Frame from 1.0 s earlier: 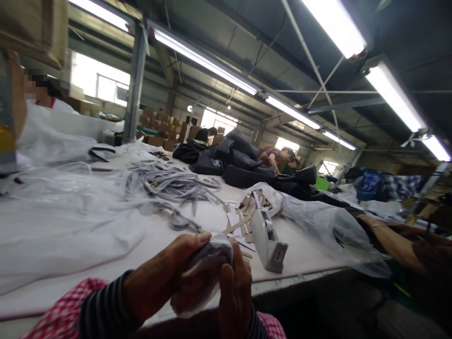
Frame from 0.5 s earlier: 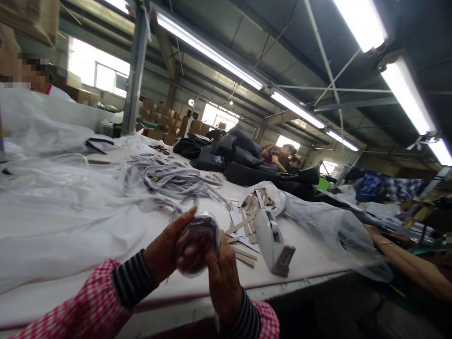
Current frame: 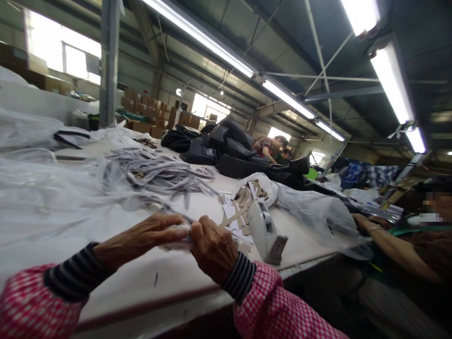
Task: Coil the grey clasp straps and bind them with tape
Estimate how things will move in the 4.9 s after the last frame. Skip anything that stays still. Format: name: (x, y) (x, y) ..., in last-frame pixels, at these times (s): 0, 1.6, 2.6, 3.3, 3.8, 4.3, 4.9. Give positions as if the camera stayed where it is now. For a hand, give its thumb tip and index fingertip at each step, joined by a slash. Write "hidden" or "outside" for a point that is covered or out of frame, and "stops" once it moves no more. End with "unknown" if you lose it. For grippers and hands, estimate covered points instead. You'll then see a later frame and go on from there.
grey clasp strap in clear wrap: (180, 237) (188, 251) (187, 236) (185, 234) (196, 233) (193, 247) (192, 249)
beige cardboard strip: hidden (200, 234) (203, 238) (197, 233) (198, 243) hidden hidden
left hand: (183, 231)/(185, 236) (185, 261)/(181, 261) (188, 222)/(192, 227) (189, 224)/(186, 233) (195, 236)/(186, 242) (193, 255)/(189, 258) (197, 257)/(190, 252)
right hand: (193, 235)/(193, 239) (207, 244)/(204, 241) (208, 244)/(212, 245) (196, 230)/(202, 235) (207, 248)/(198, 254) (200, 255)/(198, 265) (195, 256)/(192, 245)

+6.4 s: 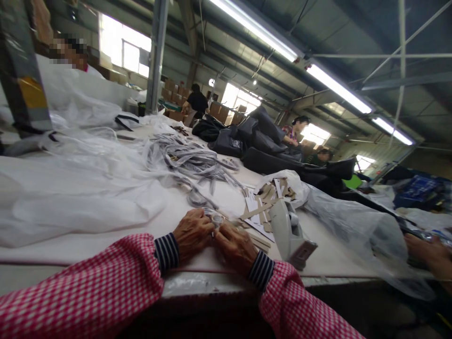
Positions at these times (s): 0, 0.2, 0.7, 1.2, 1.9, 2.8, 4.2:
grey clasp strap in clear wrap: (215, 223) (215, 224) (216, 225) (215, 225) (214, 216) (213, 209) (203, 205)
piece of clear tape: hidden hidden hidden hidden hidden (316, 256) (211, 213)
left hand: (216, 235)/(209, 238) (215, 235)/(208, 239) (217, 237)/(211, 237) (213, 236)/(209, 232) (216, 223)/(211, 223) (212, 217)/(209, 216) (209, 215)/(207, 216)
right hand: (218, 238)/(213, 239) (209, 257)/(212, 236) (208, 266)/(213, 237) (208, 267)/(213, 239) (320, 239)/(318, 245) (318, 253)/(319, 259) (212, 210)/(219, 221)

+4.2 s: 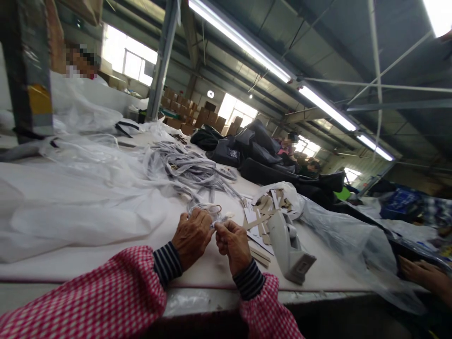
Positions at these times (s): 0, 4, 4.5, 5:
grey clasp strap in clear wrap: hidden (218, 264) (201, 291) (272, 326)
left hand: (212, 227)/(210, 228) (175, 153)/(191, 161) (211, 223)/(213, 224) outside

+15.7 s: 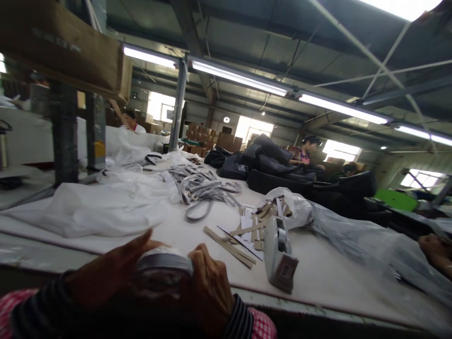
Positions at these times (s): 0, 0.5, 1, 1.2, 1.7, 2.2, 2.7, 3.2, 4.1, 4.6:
grey clasp strap in clear wrap: (164, 273) (195, 258) (195, 256) (195, 256) (194, 256) (199, 253) (185, 226) (182, 233) (175, 233) (187, 235)
beige cardboard strip: (230, 244) (230, 244) (230, 244) (230, 244) (230, 244) (230, 244) (230, 244) (218, 233) (212, 223) (202, 238)
right hand: (185, 271)/(185, 272) (199, 273)/(199, 254) (198, 270)/(202, 273) (200, 272)/(198, 264) (200, 264)/(195, 256) (209, 257)/(206, 248) (229, 252)/(230, 251) (231, 245)/(229, 243) (225, 233)/(225, 240) (205, 248)/(209, 254)

